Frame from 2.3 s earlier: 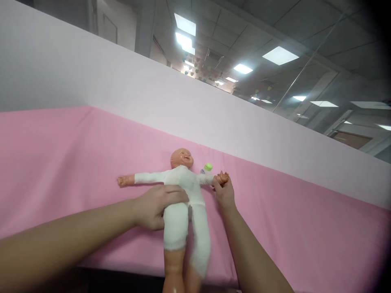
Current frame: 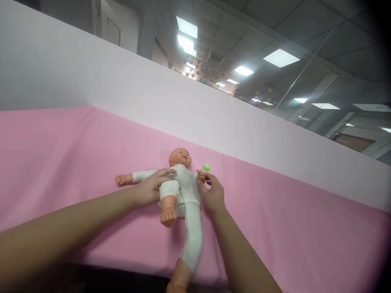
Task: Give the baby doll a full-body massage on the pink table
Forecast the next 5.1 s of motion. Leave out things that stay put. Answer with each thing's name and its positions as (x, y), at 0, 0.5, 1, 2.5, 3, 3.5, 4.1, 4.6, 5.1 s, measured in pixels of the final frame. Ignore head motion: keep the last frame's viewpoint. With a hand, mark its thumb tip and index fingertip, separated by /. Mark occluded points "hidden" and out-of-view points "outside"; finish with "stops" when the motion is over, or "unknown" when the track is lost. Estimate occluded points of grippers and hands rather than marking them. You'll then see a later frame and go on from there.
left hand: (170, 193)/(179, 185) (172, 219)/(189, 209) (166, 194)/(179, 187) (166, 192)/(176, 187) (172, 210)/(184, 204) (171, 210)/(185, 203) (166, 189)/(174, 185) (172, 214)/(185, 205) (168, 190)/(176, 186)
right hand: (201, 181)/(201, 174) (214, 180)/(215, 180) (193, 185)/(192, 177) (191, 186)/(185, 180) (216, 176)/(223, 172) unknown

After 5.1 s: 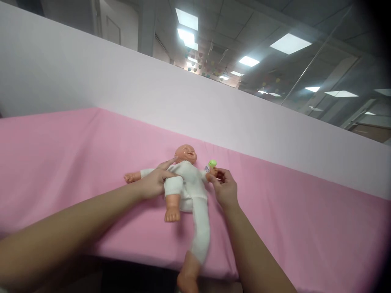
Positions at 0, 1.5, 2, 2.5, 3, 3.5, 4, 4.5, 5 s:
baby doll with white cloth body: (186, 186) (185, 184) (189, 185) (189, 185) (175, 180) (174, 181) (174, 181) (174, 179) (178, 180)
left hand: (175, 187)/(182, 182) (173, 182)/(176, 180) (181, 195)/(187, 184) (179, 209)/(189, 198) (163, 189)/(162, 182) (155, 182)/(155, 161) (160, 166)/(153, 157) (162, 154)/(155, 143) (177, 171)/(179, 158)
right hand: (212, 175)/(216, 170) (200, 184)/(198, 178) (211, 176)/(212, 170) unknown

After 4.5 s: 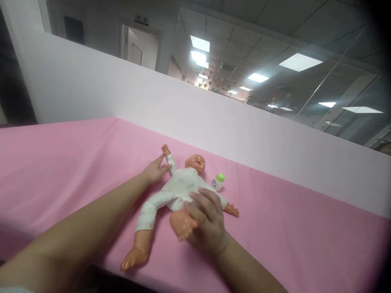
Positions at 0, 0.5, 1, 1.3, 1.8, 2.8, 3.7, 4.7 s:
left hand: (172, 163)/(166, 152) (184, 182)/(187, 168) (164, 158)/(165, 162) (165, 158)/(165, 161) (180, 177)/(189, 167) (165, 159)/(167, 163) (184, 177)/(187, 168) (172, 161)/(172, 155)
right hand: (183, 221)/(186, 205) (187, 205)/(192, 182) outside/(166, 251) (162, 281)/(168, 252) (197, 203)/(197, 191) (161, 278)/(183, 246) (193, 198)/(194, 182) (156, 278)/(174, 244)

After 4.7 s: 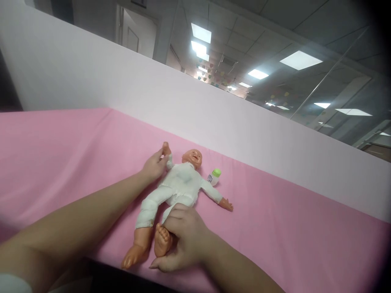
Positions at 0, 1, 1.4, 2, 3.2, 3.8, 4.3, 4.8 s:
right hand: (150, 271)/(169, 238) (154, 258)/(167, 222) outside/(153, 251) (186, 193)/(189, 178) (175, 221)/(179, 202) (189, 200)/(191, 188) (155, 256)/(152, 241) (188, 195)/(187, 186)

